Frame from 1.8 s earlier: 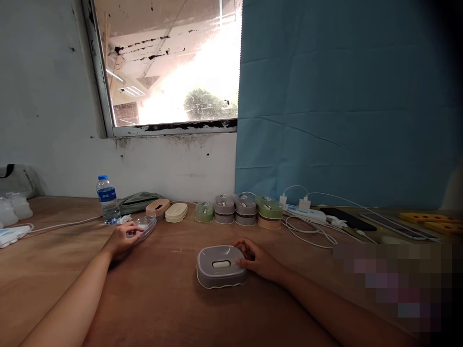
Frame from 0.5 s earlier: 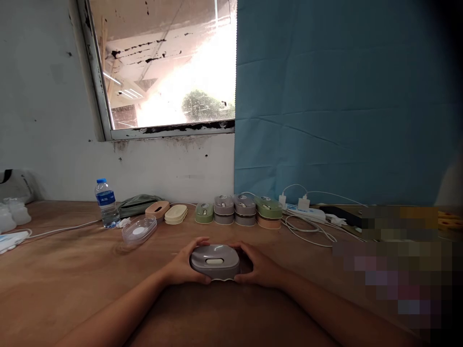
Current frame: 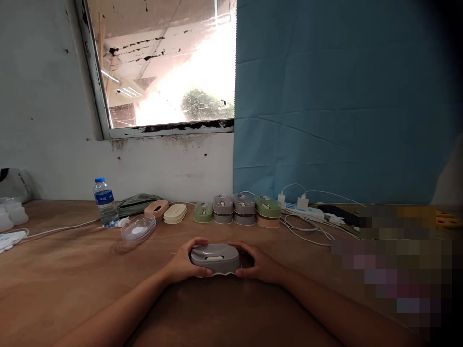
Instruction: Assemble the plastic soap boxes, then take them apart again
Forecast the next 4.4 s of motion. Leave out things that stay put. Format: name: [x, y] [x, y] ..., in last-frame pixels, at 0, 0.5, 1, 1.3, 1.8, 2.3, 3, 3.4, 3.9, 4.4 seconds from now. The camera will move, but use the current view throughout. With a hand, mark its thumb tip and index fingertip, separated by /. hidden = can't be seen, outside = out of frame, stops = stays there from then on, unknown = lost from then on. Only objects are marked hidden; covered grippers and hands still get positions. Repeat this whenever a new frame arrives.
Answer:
gray slotted soap box shell: [215, 258] [215, 258] [214, 260] [213, 260] [213, 256] [222, 266] [242, 225] [242, 226] [237, 231] [234, 234]
cream soap box base: [219, 274] [219, 274] [218, 279] [218, 278] [214, 278] [224, 291] [225, 275] [199, 245] [172, 205] [177, 206]
left hand: [208, 276]/[207, 242] [209, 273]/[206, 242] [207, 281]/[206, 244] [207, 279]/[206, 244] [208, 265]/[204, 243] [208, 283]/[210, 247] [207, 299]/[212, 289] [196, 261]/[198, 260] [176, 216]/[175, 213] [178, 213]/[178, 211]
right hand: [237, 275]/[227, 243] [237, 277]/[227, 244] [238, 282]/[227, 244] [237, 282]/[226, 243] [238, 284]/[227, 241] [241, 279]/[230, 254] [251, 231]/[253, 234] [252, 232]/[256, 235] [249, 235]/[252, 238] [247, 237]/[249, 240]

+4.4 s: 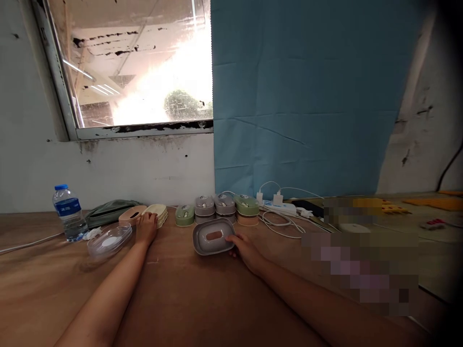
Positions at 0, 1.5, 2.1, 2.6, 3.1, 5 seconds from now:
gray slotted soap box shell: [214, 236] [214, 249] [196, 255] [182, 242] [136, 201] [135, 206]
left hand: [156, 218]/[157, 216] [213, 266]/[212, 257] [197, 281]/[198, 249] [177, 257]/[178, 235] [142, 208]/[127, 197] [147, 204]/[135, 195]
right hand: [226, 237]/[228, 240] [219, 271]/[213, 256] [220, 285]/[211, 273] [219, 283]/[213, 276] [220, 280]/[214, 280] [222, 278]/[215, 277]

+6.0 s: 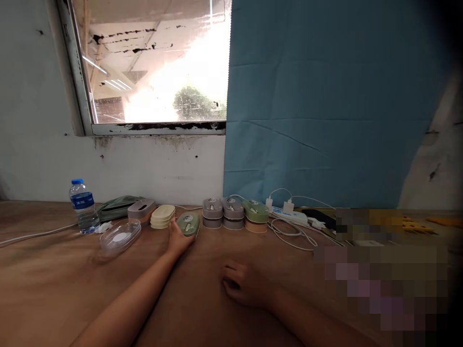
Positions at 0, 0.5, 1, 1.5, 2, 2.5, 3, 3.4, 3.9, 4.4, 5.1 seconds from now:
green slotted soap box shell: [187, 227] [214, 271] [220, 280] [221, 278] [218, 281] [215, 277] [211, 261] stops
clear plastic soap box lid: [188, 221] [214, 262] [223, 275] [226, 280] [232, 280] [231, 276] [228, 271] [228, 273] [203, 250] [110, 217] [123, 235]
cream soap box base: hidden [219, 289] hidden hidden hidden hidden hidden [211, 282] stops
left hand: [195, 233]/[179, 217] [207, 296]/[201, 249] [203, 312]/[208, 258] [208, 312]/[214, 274] [210, 331]/[219, 286] [210, 314]/[206, 267] [210, 282]/[200, 261] [198, 257]/[205, 262] [203, 264]/[204, 265] [118, 227]/[119, 223] [121, 237]/[122, 236]
right hand: [230, 282]/[224, 282] [238, 285]/[234, 250] [244, 304]/[230, 258] [242, 292]/[232, 250] [240, 289]/[234, 251] [239, 283]/[233, 247] [239, 284]/[235, 244] [241, 274]/[238, 244] [239, 268]/[246, 235] [242, 276]/[231, 257] [243, 277]/[234, 271]

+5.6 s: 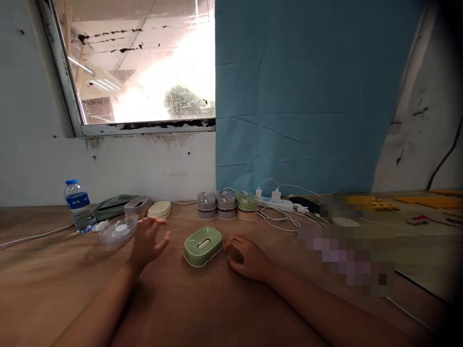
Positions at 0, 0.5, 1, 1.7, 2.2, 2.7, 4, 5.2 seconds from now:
green slotted soap box shell: [203, 246] [204, 244] [208, 250] [189, 234] [176, 231] [177, 232] [146, 234] [146, 234]
cream soap box base: [205, 262] [210, 256] [214, 258] [212, 273] [212, 274] [211, 272] [211, 260] [163, 205]
left hand: [168, 233]/[167, 226] [204, 261]/[202, 250] [204, 259]/[201, 256] [191, 243]/[187, 240] [181, 243]/[175, 238] [179, 244]/[176, 235] [204, 287]/[211, 278] [161, 210]/[160, 209]
right hand: [234, 259]/[226, 253] [233, 260]/[224, 254] [231, 256]/[229, 260] [235, 260]/[228, 263] [234, 263]/[228, 265] [235, 270]/[227, 265] [230, 266]/[222, 254] [232, 260]/[227, 255]

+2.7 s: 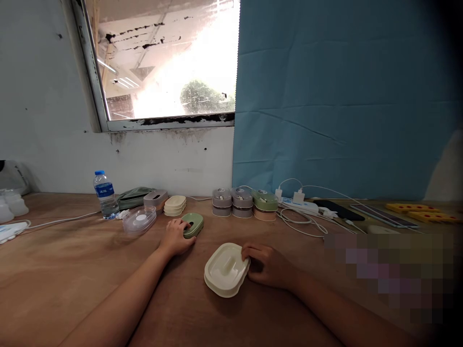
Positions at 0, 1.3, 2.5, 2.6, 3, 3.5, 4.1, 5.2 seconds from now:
green slotted soap box shell: [192, 226] [162, 225] stops
cream soap box base: [227, 269] [227, 257] [178, 199] stops
gray slotted soap box shell: [222, 200] [222, 200] [222, 200] [222, 200] [222, 200] [212, 199] [230, 256] [229, 263]
clear plastic soap box lid: [222, 194] [222, 194] [222, 194] [222, 194] [222, 194] [212, 193] [231, 247] [230, 246]
left hand: [194, 237]/[191, 228] [219, 282]/[227, 275] [177, 203]/[175, 202] [177, 203]/[175, 202] [220, 209]/[208, 195] [219, 205]/[206, 195] [211, 281]/[219, 240] [215, 235]/[218, 236]
right hand: [252, 269]/[244, 263] [246, 265]/[239, 252] [249, 259]/[243, 253] [248, 259]/[243, 253] [247, 259]/[241, 253] [247, 260]/[241, 252] [246, 268]/[240, 232] [246, 275]/[243, 229]

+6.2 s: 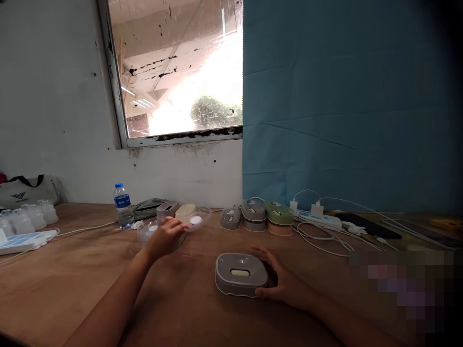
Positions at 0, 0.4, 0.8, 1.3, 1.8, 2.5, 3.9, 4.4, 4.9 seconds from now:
gray slotted soap box shell: [241, 274] [241, 274] [242, 273] [243, 271] [230, 249] [177, 227] stops
clear plastic soap box lid: [193, 219] [149, 230] [150, 226] stops
cream soap box base: [239, 293] [239, 293] [239, 293] [244, 290] [242, 284] [242, 280] stops
left hand: [184, 232]/[191, 230] [153, 230]/[157, 231] [157, 230]/[158, 224] [235, 305]/[240, 273] [217, 257]/[217, 256] [183, 236]/[182, 232] [183, 232]/[181, 227] [182, 233]/[181, 230] [185, 236]/[184, 233]
right hand: [258, 293]/[253, 247] [258, 294]/[250, 253] [261, 304]/[249, 251] [259, 291]/[258, 243] [262, 311]/[256, 243] [258, 307]/[255, 246] stops

